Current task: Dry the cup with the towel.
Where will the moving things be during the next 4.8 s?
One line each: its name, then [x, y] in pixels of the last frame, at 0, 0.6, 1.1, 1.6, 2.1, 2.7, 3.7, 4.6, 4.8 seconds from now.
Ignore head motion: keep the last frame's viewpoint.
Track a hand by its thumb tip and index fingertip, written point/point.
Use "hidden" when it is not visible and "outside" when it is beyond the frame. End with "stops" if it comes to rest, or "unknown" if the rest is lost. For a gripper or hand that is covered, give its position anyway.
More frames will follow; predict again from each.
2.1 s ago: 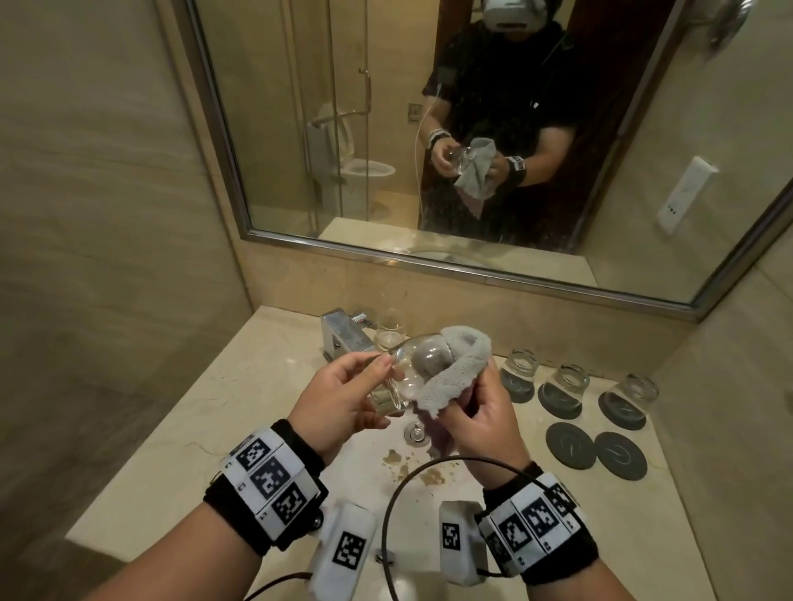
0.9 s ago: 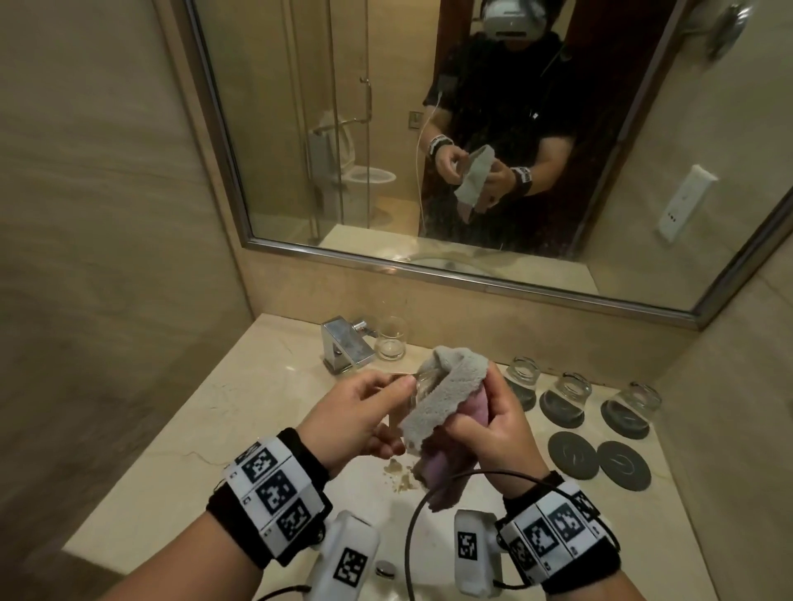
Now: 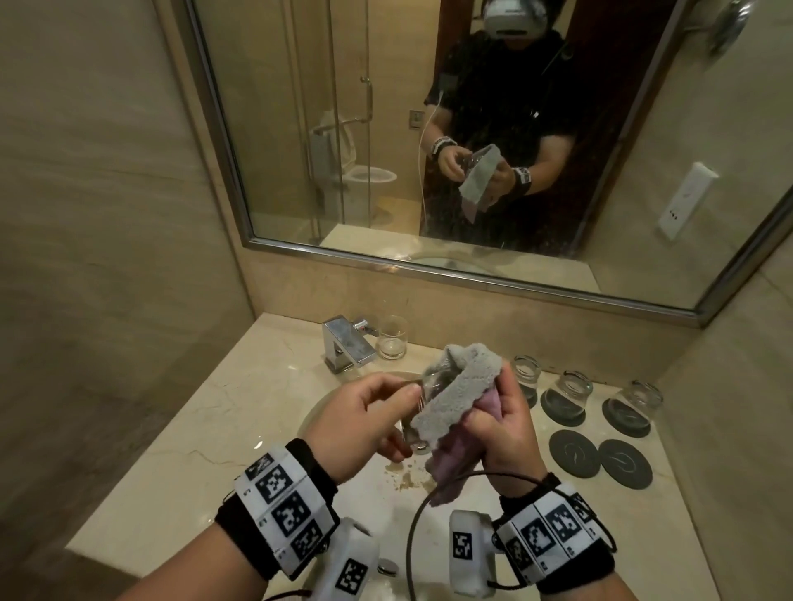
clear glass cup: [429, 390] [415, 407] [411, 405] [400, 422] [418, 394] [416, 397] [409, 395] [425, 401] [445, 386]
grey and purple towel: [458, 409] [454, 428] [448, 433] [438, 423] [445, 416] [450, 429] [444, 437] [412, 460] [429, 429]
left hand: [425, 383]/[419, 388] [429, 430]/[421, 377] [424, 423]/[412, 361] [406, 393]/[403, 381] [408, 384]/[409, 386] [423, 418]/[420, 372] [426, 411]/[419, 367] [401, 381]/[387, 366] [404, 399]/[408, 438]
right hand: [462, 411]/[462, 361] [460, 397]/[448, 359] [455, 401]/[443, 366] [444, 410]/[448, 366] [442, 412]/[447, 365] [453, 382]/[447, 363] [447, 394]/[442, 363] [404, 449]/[407, 391] [423, 439]/[427, 379]

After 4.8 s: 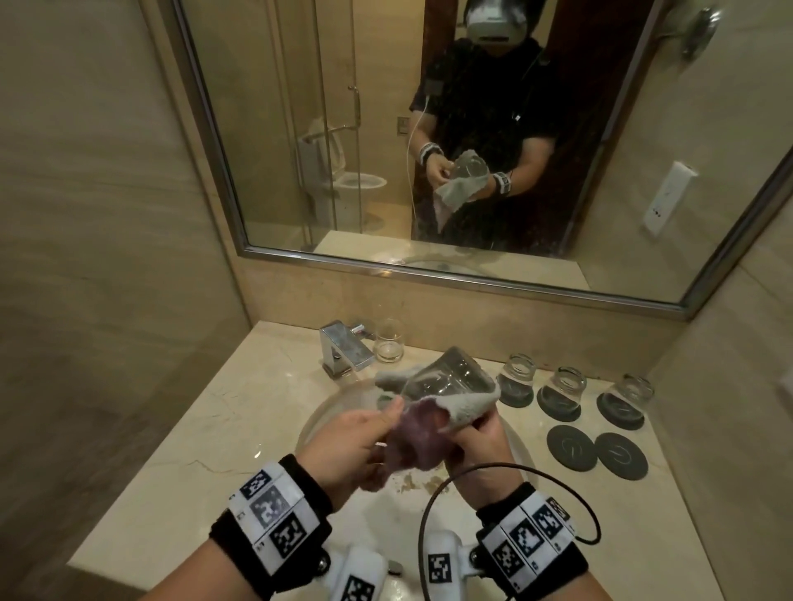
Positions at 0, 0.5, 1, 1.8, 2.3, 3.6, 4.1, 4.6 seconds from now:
clear glass cup: [445, 382] [415, 397] [426, 403] [403, 428] [409, 417] [417, 403] [420, 398] [420, 393]
grey and purple towel: [431, 424] [444, 435] [446, 430] [441, 430] [444, 417] [454, 411] [455, 405] [454, 405]
left hand: [406, 397]/[410, 434] [405, 427]/[407, 430] [419, 415]/[410, 365] [405, 395]/[408, 396] [423, 407]/[407, 386] [431, 424]/[419, 373] [436, 436]/[429, 365] [437, 405]/[411, 350]
right hand: [426, 434]/[427, 376] [449, 419]/[438, 379] [429, 412]/[430, 380] [431, 418]/[427, 391] [434, 386]/[430, 373] [454, 380]/[443, 367] [453, 369]/[442, 361] [453, 365]/[450, 356]

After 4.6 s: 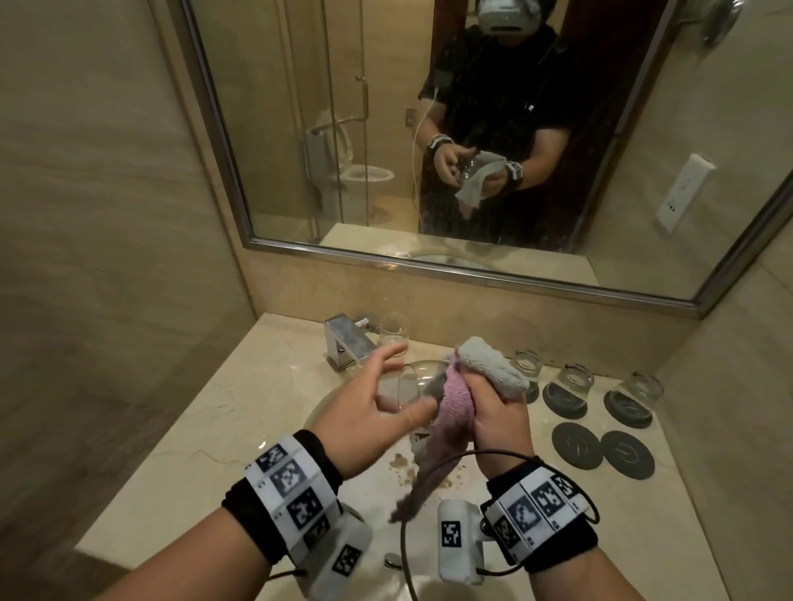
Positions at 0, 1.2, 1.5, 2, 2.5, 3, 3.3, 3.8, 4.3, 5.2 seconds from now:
clear glass cup: [424, 390] [419, 393] [428, 402] [432, 408] [433, 406] [426, 427] [427, 404] [412, 384] [439, 409] [588, 422]
grey and purple towel: [458, 403] [458, 406] [466, 408] [470, 417] [471, 422] [472, 444] [473, 419] [433, 409] [402, 421] [463, 423]
left hand: [440, 403]/[415, 346] [442, 422]/[420, 344] [441, 442]/[436, 367] [452, 446]/[440, 356] [452, 427]/[430, 366] [441, 441]/[421, 395] [401, 415]/[423, 409] [379, 382]/[400, 387] [410, 405]/[406, 395] [457, 387]/[460, 398]
right hand: [457, 362]/[454, 353] [453, 374]/[445, 365] [461, 373]/[452, 366] [462, 378]/[453, 376] [470, 377]/[461, 372] [480, 376]/[451, 382] [491, 364]/[447, 367] [481, 359]/[439, 384] [456, 406]/[460, 377] [578, 411]/[606, 395]

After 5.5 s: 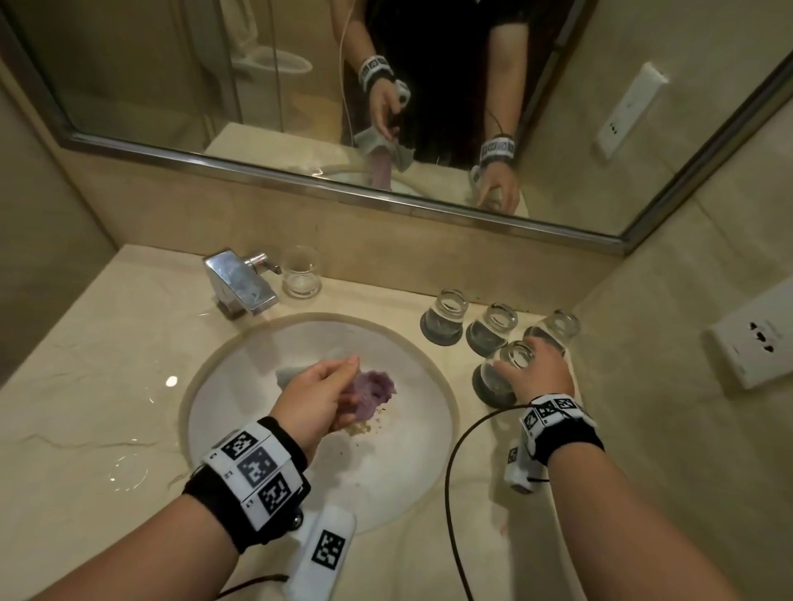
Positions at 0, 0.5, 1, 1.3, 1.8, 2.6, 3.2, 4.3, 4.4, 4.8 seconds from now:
grey and purple towel: [365, 390] [350, 394] [309, 388] [252, 380] [155, 389] [144, 381] [261, 374] [262, 359] [281, 361] [383, 350]
clear glass cup: [301, 273] [301, 273] [301, 273] [301, 273] [300, 271] [311, 269] [322, 304] [340, 393] [348, 413] [291, 385]
left hand: [358, 354]/[363, 363] [341, 358]/[346, 368] [296, 351]/[305, 356] [234, 344]/[247, 347] [135, 357]/[155, 360] [119, 351]/[143, 348] [233, 339]/[254, 339] [325, 438]/[297, 367] [323, 459]/[310, 385] [269, 411]/[265, 364]
right hand: [493, 360]/[524, 339] [486, 371]/[511, 351] [446, 324]/[483, 304] [348, 302]/[375, 274] [292, 292]/[306, 263] [316, 285]/[318, 288] [356, 338]/[344, 342] [364, 360]/[297, 394] [339, 357]/[296, 381] [383, 348]/[371, 345]

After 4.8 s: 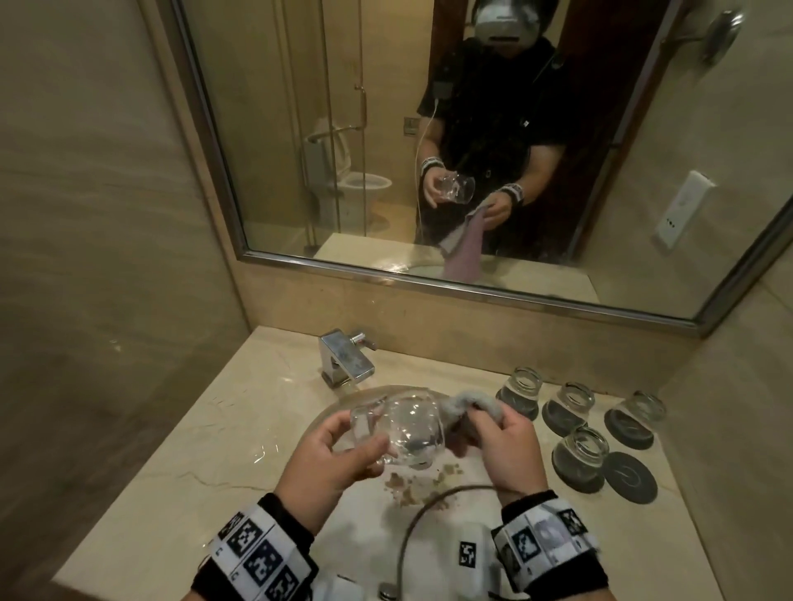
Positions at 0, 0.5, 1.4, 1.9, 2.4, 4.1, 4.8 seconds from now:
grey and purple towel: [468, 411] [439, 404] [465, 452] [412, 469] [430, 438] [450, 487] [443, 448]
clear glass cup: [400, 430] [393, 423] [406, 440] [388, 427] [417, 480] [377, 412] [396, 433]
left hand: [389, 444]/[378, 414] [369, 426]/[372, 417] [384, 433]/[398, 430] [368, 424]/[387, 424] [403, 467]/[415, 453] [354, 406]/[373, 406] [392, 416]/[397, 436]
right hand: [468, 409]/[458, 406] [469, 420]/[442, 395] [467, 412]/[459, 410] [444, 461]/[421, 427] [431, 421]/[428, 427] [467, 483]/[458, 459] [404, 477]/[401, 455]

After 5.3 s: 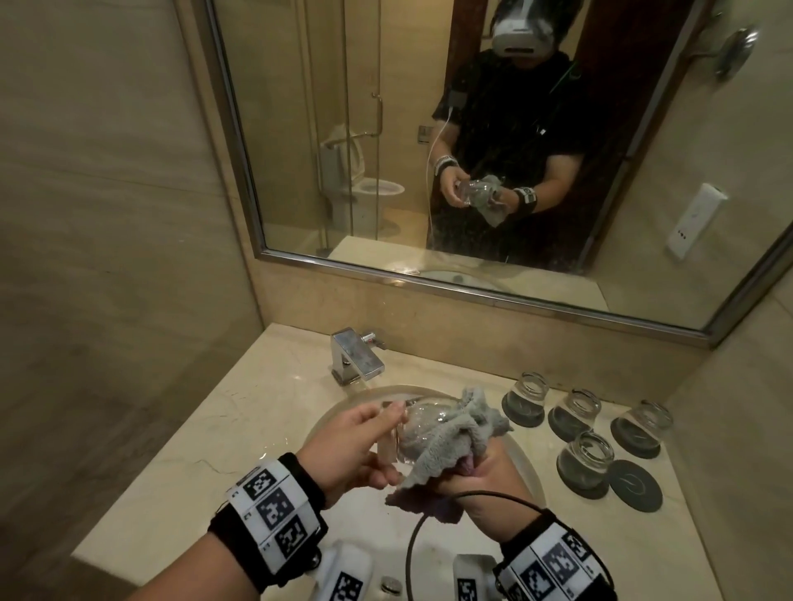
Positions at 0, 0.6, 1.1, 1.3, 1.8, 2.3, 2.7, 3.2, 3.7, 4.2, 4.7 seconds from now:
grey and purple towel: [451, 452] [462, 444] [470, 436] [466, 439] [470, 441] [457, 446] [450, 447] [458, 449] [466, 439] [470, 439] [466, 434]
clear glass cup: [419, 429] [427, 416] [432, 415] [430, 419] [427, 426] [423, 428] [423, 428] [426, 425] [425, 417] [429, 418] [432, 413]
left hand: [404, 405]/[411, 417] [421, 444]/[411, 387] [426, 433]/[416, 378] [426, 422]/[413, 394] [431, 455]/[428, 400] [419, 419]/[406, 398] [413, 417]/[403, 405] [413, 415]/[403, 407] [427, 432]/[412, 386] [426, 439]/[414, 389] [421, 410]/[410, 384]
right hand: [408, 505]/[405, 457] [437, 452]/[426, 422] [456, 449]/[445, 412] [453, 452]/[439, 429] [460, 458]/[442, 421] [448, 460]/[430, 424] [447, 462]/[428, 429] [448, 457]/[431, 434] [444, 459]/[439, 424] [465, 452]/[445, 412] [449, 446]/[433, 414]

